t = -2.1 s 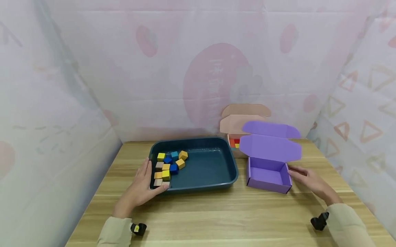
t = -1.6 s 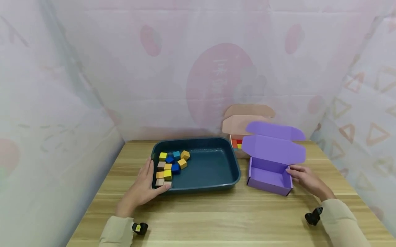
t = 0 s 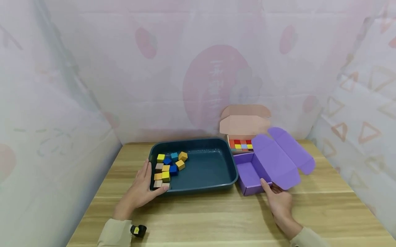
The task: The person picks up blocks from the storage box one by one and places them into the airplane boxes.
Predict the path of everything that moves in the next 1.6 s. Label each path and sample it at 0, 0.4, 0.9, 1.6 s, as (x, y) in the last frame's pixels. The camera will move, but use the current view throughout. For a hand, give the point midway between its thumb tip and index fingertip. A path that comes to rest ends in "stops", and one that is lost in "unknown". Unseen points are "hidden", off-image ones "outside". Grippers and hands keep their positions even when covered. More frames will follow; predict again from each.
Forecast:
right hand: (259, 181) (255, 181) (258, 192) unknown

